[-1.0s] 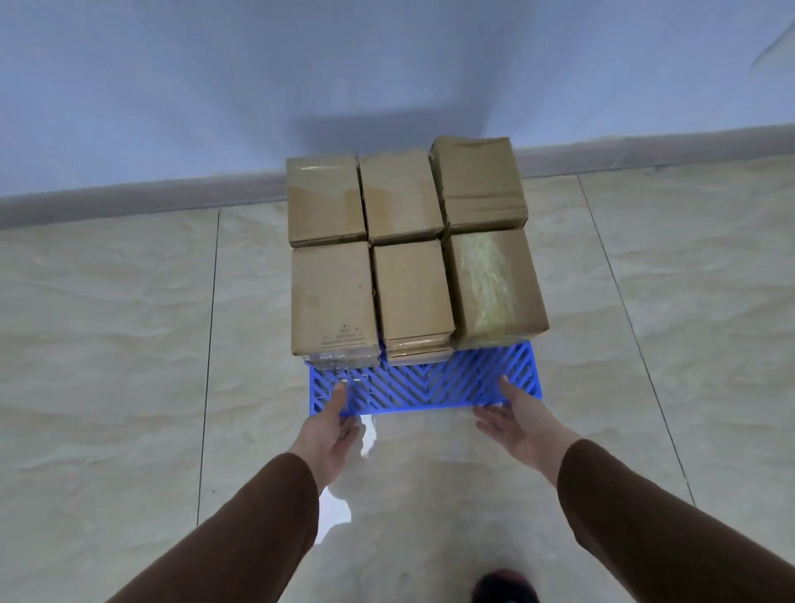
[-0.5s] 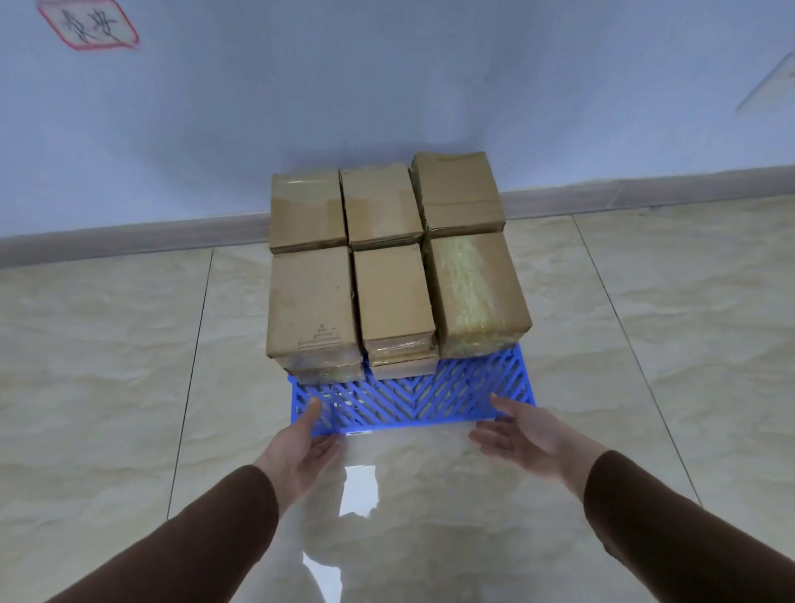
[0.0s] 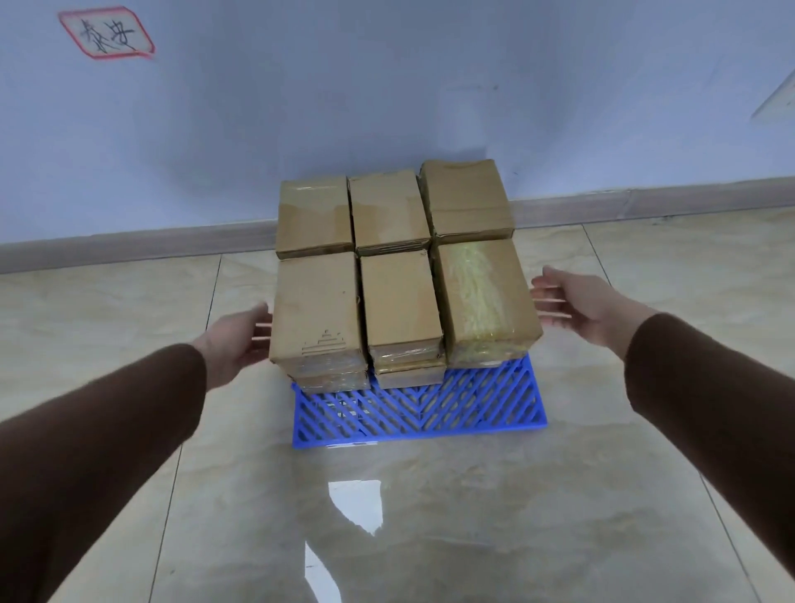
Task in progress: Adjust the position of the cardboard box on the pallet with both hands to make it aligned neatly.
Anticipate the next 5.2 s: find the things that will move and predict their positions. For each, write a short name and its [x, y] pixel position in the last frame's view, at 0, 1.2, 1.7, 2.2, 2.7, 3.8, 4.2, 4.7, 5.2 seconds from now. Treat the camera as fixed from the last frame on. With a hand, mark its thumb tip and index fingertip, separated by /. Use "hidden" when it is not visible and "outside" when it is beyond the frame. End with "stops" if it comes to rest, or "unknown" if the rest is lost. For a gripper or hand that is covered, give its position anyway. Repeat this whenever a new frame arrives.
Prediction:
left hand: [269, 309]/[282, 324] [275, 265]/[265, 276] [308, 306]/[330, 320] [256, 360]/[278, 374] [363, 373]/[376, 383] [371, 370]/[379, 378] [300, 348]/[354, 372] [302, 341]/[345, 366] [264, 327]/[307, 325]
right hand: [539, 272]/[529, 289] [529, 254]/[531, 258] [499, 298]/[483, 313] [560, 339]/[522, 355] [491, 347]/[445, 372] [485, 338]/[447, 367] [487, 336]/[452, 365] [475, 334]/[447, 364] [558, 296]/[527, 306]

